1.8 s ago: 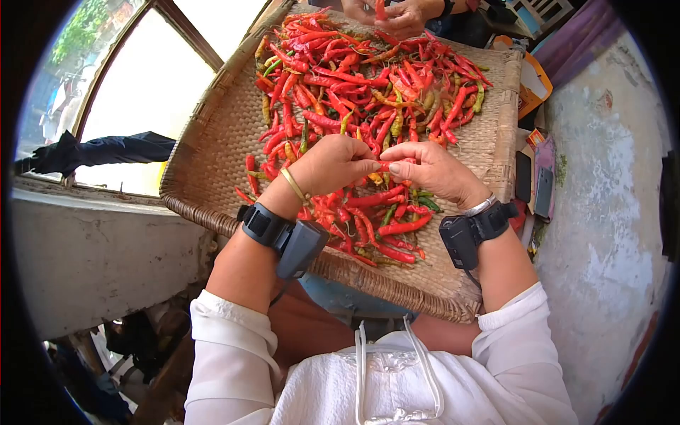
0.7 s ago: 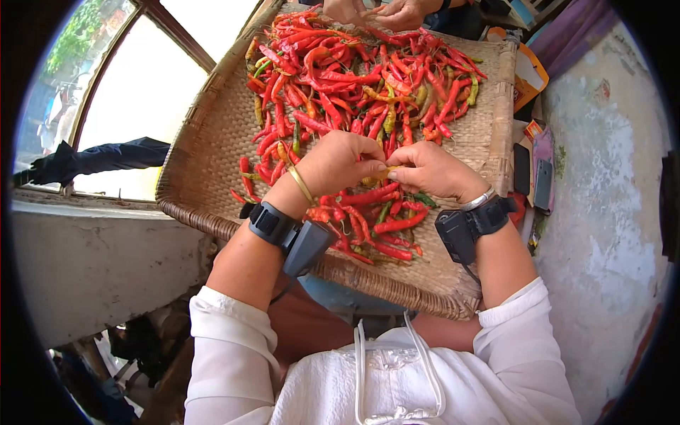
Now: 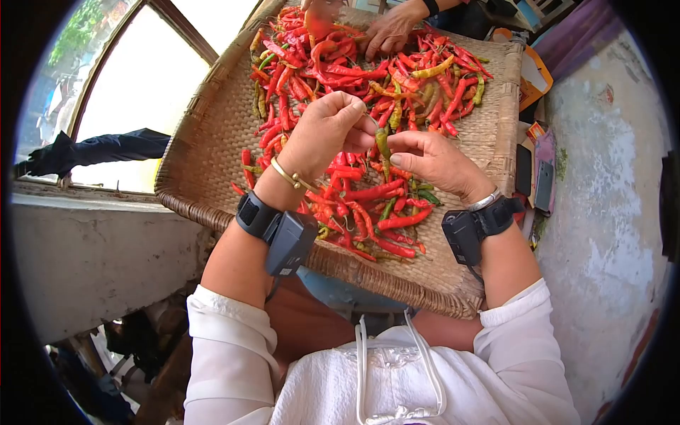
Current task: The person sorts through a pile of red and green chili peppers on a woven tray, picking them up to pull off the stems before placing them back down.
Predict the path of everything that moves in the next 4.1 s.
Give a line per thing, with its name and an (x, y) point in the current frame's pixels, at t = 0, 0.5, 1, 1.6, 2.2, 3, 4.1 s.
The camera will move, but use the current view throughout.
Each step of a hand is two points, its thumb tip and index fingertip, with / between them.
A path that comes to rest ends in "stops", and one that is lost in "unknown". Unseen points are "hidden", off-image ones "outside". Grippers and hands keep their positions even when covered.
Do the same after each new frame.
olive-green chili pepper: (384, 149) (402, 151) hidden hidden hidden hidden hidden
small red chili pepper: hidden (354, 174) (365, 176) (375, 188) hidden hidden hidden
left hand: (362, 101)/(368, 113) (352, 158)/(345, 152) (351, 183)/(352, 176) (378, 204)/(365, 193) (331, 228)/(318, 224) (206, 324)/(205, 321) outside
right hand: (393, 156)/(386, 151) (412, 168)/(416, 174) (393, 176)/(388, 163) (381, 187)/(386, 183) (386, 205)/(374, 189) (360, 191)/(353, 177) (365, 186)/(363, 185)

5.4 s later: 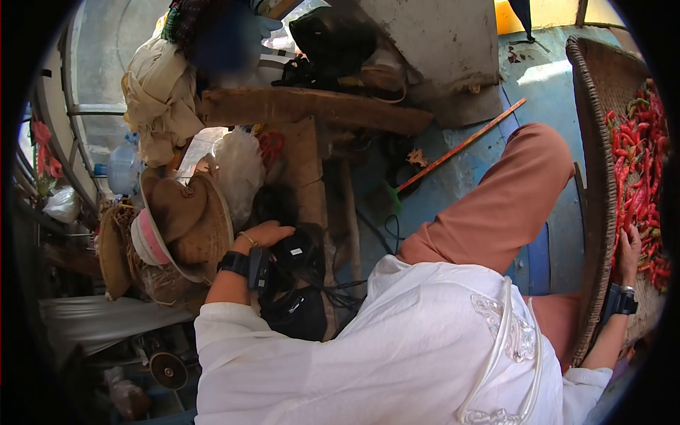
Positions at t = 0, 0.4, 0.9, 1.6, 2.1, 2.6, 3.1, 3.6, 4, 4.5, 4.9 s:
thick red chili pepper: hidden hidden (626, 217) hidden hidden (659, 243) hidden hidden hidden hidden hidden
left hand: (294, 229)/(286, 243) (298, 233)/(280, 242) (288, 216)/(274, 209) (643, 273)/(650, 264) unknown
right hand: (623, 231)/(621, 225) (623, 231)/(621, 227) (620, 232)/(623, 229) (654, 287)/(653, 280) unknown

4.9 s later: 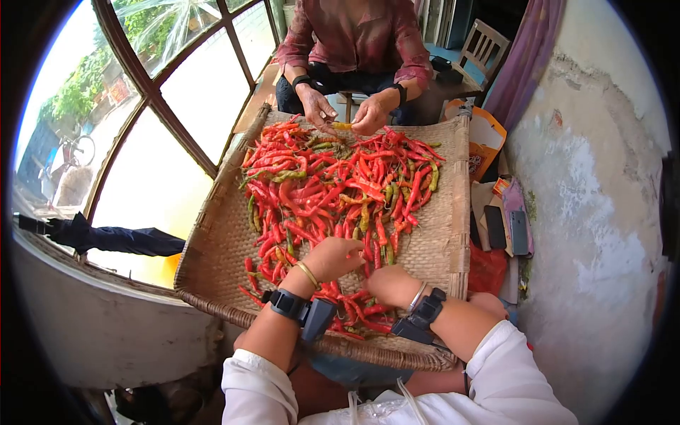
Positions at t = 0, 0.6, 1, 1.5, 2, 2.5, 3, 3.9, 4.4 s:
red chili pepper: hidden (366, 272) (321, 174) hidden hidden hidden hidden hidden hidden
bright green chili pepper: hidden hidden hidden hidden hidden (351, 266) (360, 237) (359, 186) (359, 186)
left hand: (361, 261)/(363, 247) (365, 279)/(363, 276) (324, 202)/(321, 187) (349, 281)/(348, 274) (357, 271)/(358, 265) (338, 264)/(337, 272) (325, 267)/(309, 270) (341, 281)/(334, 286) (311, 223)/(306, 202)
right hand: (379, 290)/(378, 289) (372, 276)/(375, 269) (367, 309)/(360, 294) (374, 303)/(370, 292) (365, 263)/(361, 261) (359, 244)/(352, 236) (370, 249)/(372, 250) (356, 304)/(356, 297) (364, 302)/(358, 286)

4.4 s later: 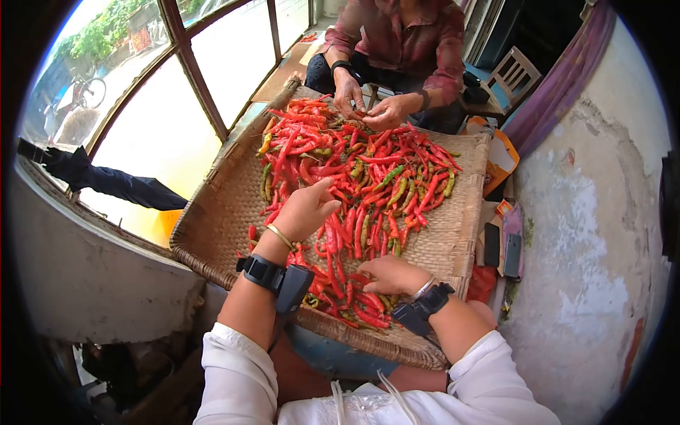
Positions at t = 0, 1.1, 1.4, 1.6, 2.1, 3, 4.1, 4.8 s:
orange-red chili pepper: hidden hidden (381, 270) (376, 239) (381, 254) (372, 246) hidden hidden
left hand: (335, 200)/(332, 179) (341, 267)/(322, 261) (337, 261)/(324, 252) (372, 259)/(371, 255) (341, 253)/(326, 258) (348, 253)/(348, 248) (336, 251)/(331, 245) (365, 262)/(364, 262)
right hand: (367, 289)/(362, 273) (371, 307)/(370, 301) (374, 266)/(377, 263) (376, 231)/(376, 237) (384, 262)/(391, 261) (397, 244)/(386, 239) (368, 257)/(364, 240) (382, 234)/(382, 233)

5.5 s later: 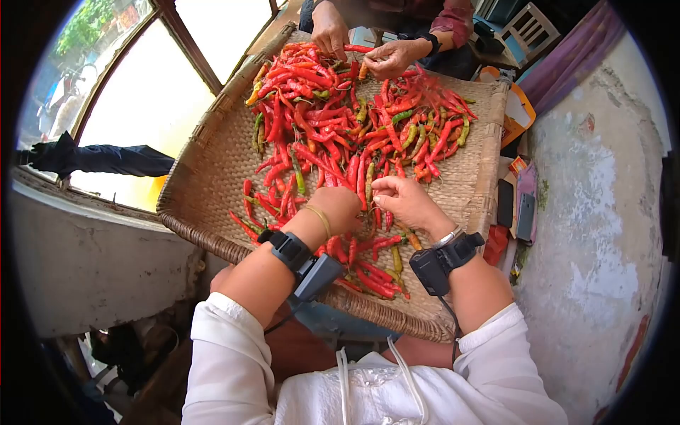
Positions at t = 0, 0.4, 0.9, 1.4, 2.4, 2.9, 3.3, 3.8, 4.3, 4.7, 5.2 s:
long red chili pepper: hidden hidden (376, 182) (409, 141) (413, 151) hidden hidden hidden hidden hidden hidden
left hand: (355, 224)/(347, 215) (352, 202)/(367, 186) (368, 195)/(366, 184) (353, 193)/(358, 180) (364, 196)/(350, 193) (368, 210)/(356, 207) (371, 187)/(361, 193) (372, 189)/(363, 188) (365, 223)/(364, 212) (358, 208)/(355, 197) (356, 200)/(359, 196)
right hand: (377, 198)/(374, 188) (379, 193)/(379, 187) (375, 190)/(368, 175) (442, 137)/(438, 131) (408, 168)/(404, 170) (397, 199)/(400, 188) (431, 146)/(428, 132) (430, 151)/(419, 157) (403, 190)/(401, 187) (426, 153)/(424, 143) (411, 201)/(401, 193)

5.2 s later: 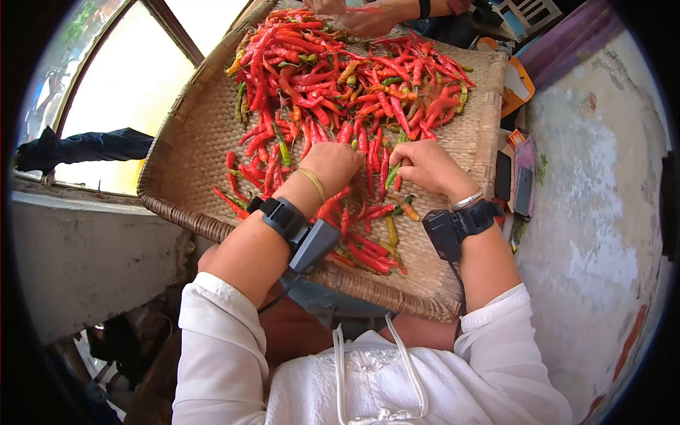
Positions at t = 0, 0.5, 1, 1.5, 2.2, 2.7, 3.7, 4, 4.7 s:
green chili pepper: (392, 174) (384, 139) (400, 128) hidden hidden hidden hidden hidden hidden
plump red chili pepper: hidden hidden hidden hidden hidden hidden hidden (329, 161) (361, 160)
left hand: (347, 168)/(350, 164) (369, 169)/(384, 158) (339, 161)/(344, 145) (358, 176)/(354, 170) (372, 170)/(371, 171) (319, 128)/(322, 105) (302, 125)/(317, 118) (311, 165)/(330, 147) (368, 173)/(371, 147)
right hand: (406, 169)/(395, 160) (383, 148)/(383, 148) (408, 138)/(411, 127) (381, 205)/(377, 195) (385, 147)/(383, 155) (424, 112)/(413, 107) (399, 128)/(387, 127) (387, 139)/(377, 137) (364, 169)/(359, 165)

